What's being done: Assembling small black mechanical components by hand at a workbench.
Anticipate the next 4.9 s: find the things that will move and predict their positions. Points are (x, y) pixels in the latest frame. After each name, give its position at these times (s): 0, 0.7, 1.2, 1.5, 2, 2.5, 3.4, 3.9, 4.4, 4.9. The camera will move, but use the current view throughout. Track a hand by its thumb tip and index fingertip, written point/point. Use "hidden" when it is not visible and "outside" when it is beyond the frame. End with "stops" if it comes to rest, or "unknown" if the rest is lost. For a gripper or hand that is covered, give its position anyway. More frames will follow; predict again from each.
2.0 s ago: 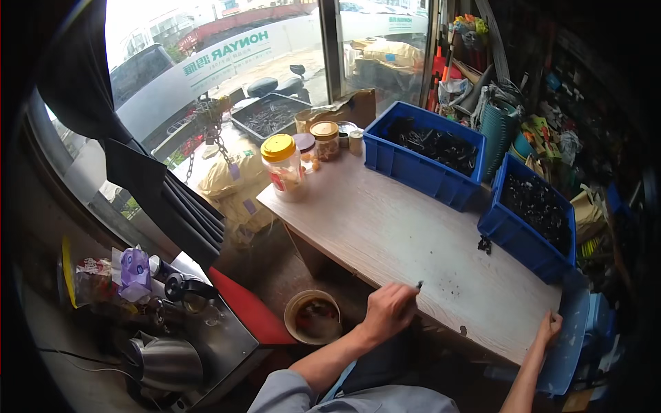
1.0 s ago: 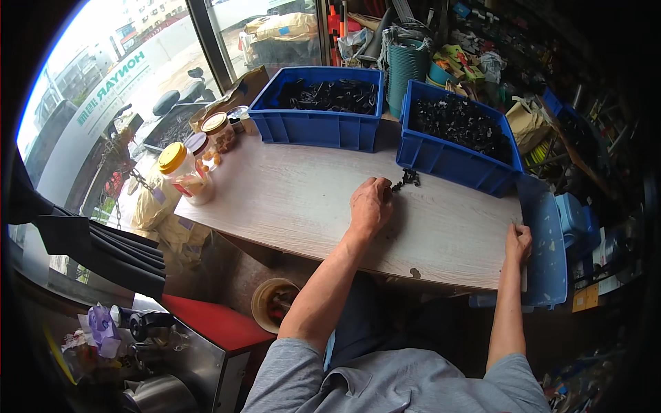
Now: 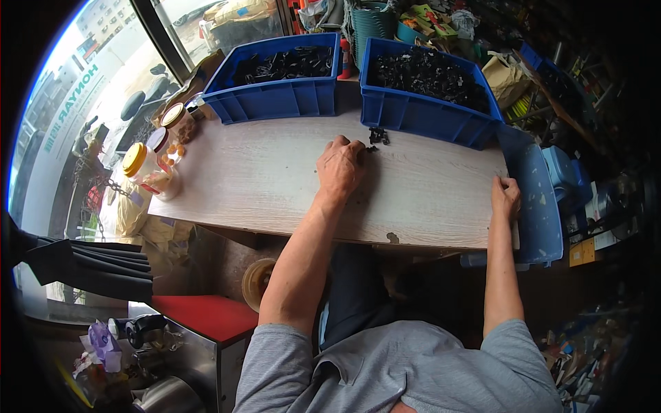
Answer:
left hand: (362, 155)/(360, 149) (320, 302)/(316, 297) (316, 349)/(325, 358) (311, 339)/(316, 351) (326, 353)/(321, 343) (261, 182)/(245, 159) (303, 92)/(303, 65) (295, 88)/(301, 69) (293, 88)/(303, 67) (310, 95)/(313, 72)
right hand: (497, 176)/(501, 179) (499, 177)/(504, 178) (511, 186)/(513, 185) (516, 199)/(518, 201) (518, 190)/(518, 191) (478, 147)/(472, 147) (451, 134)/(445, 136) (446, 131)/(441, 134) stops

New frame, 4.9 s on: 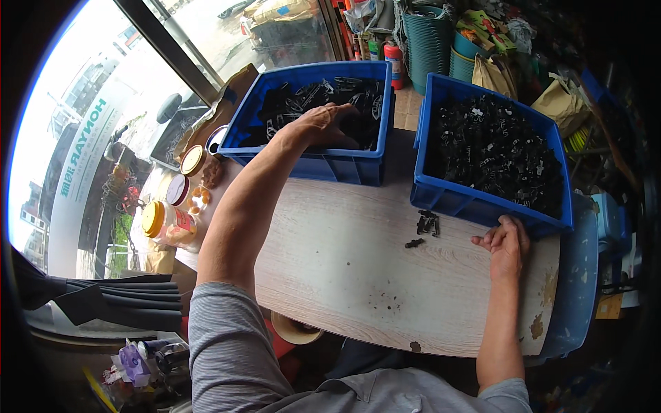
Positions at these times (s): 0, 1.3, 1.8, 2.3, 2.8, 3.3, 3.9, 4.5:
handful of long black plastic parts: hidden (278, 98) (302, 193) (303, 206) stops
left hand: (352, 148)/(358, 112) (291, 107)/(278, 87) (310, 212)/(300, 188) (290, 132)/(257, 105) (313, 141)/(307, 117) (310, 141)/(311, 118) (309, 135)/(303, 125) (300, 131)/(300, 125)

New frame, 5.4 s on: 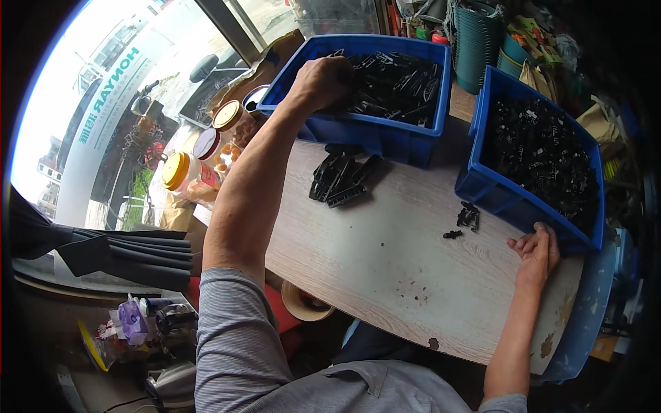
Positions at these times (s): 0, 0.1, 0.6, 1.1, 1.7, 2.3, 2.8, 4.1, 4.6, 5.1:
handful of long black plastic parts: (342, 70) (337, 64) (283, 74) (308, 162) hidden hidden hidden hidden hidden hidden
handful of long black plastic parts: hidden hidden hidden hidden hidden hidden hidden hidden (315, 54) (319, 156)
left hand: (348, 86)/(351, 71) (348, 79)/(348, 62) (310, 84)/(293, 69) (314, 167)/(305, 153) (366, 100)/(338, 60) (381, 97)/(381, 59) (379, 93)/(385, 64) (376, 88)/(381, 67) (329, 60)/(315, 34) (327, 158)/(312, 126)

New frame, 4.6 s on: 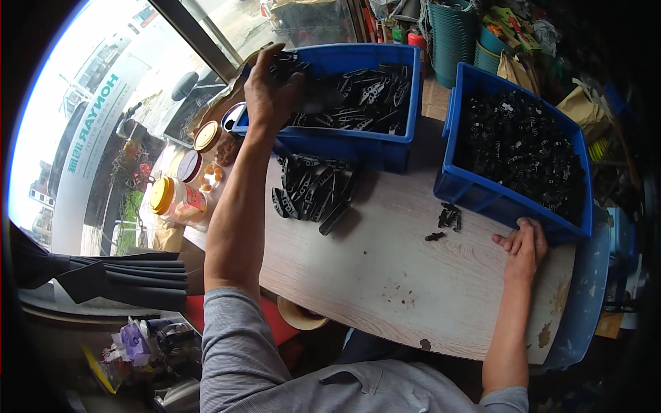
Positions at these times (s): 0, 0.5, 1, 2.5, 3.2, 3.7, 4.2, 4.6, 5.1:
handful of long black plastic parts: (286, 70) (298, 171) hidden hidden hidden hidden hidden hidden hidden
handful of long black plastic parts: hidden hidden hidden (380, 89) (299, 62) (318, 170) hidden hidden hidden
left hand: (300, 75)/(285, 50) (307, 171)/(289, 142) (345, 159)/(328, 125) (379, 95)/(377, 74) (315, 71)/(295, 56) (323, 175)/(308, 152) (354, 162)/(336, 132) (378, 132)/(385, 99) (390, 140)/(402, 107)

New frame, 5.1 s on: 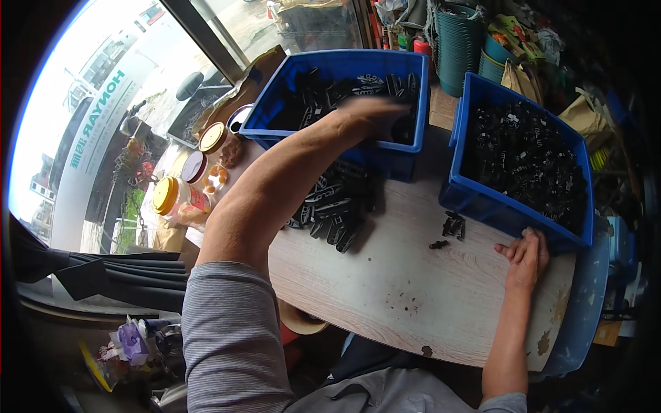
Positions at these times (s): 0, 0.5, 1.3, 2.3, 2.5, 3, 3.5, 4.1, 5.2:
handful of long black plastic parts: hidden hidden hidden (294, 104) (303, 162) (310, 180) hidden hidden hidden
left hand: (394, 147)/(406, 113) (397, 143)/(396, 113) (389, 135)/(400, 111) (299, 111)/(293, 98) (300, 161)/(294, 144) (310, 175)/(305, 147) (400, 106)/(381, 60) (414, 115)/(400, 80) (398, 120)/(390, 87)

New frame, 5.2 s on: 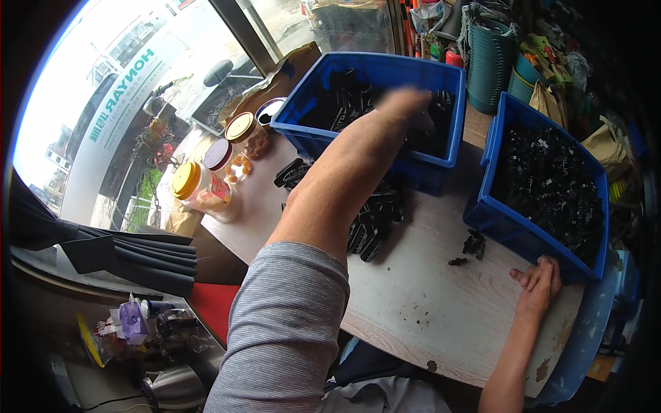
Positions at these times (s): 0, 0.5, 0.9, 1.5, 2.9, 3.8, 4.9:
handful of long black plastic parts: hidden hidden hidden (421, 101) (328, 186) hidden hidden
left hand: (430, 132)/(425, 98) (424, 132)/(427, 106) (424, 133)/(432, 106) (423, 116)/(425, 90) (337, 186)/(321, 163) (360, 116)/(338, 97) (361, 124)/(348, 92)

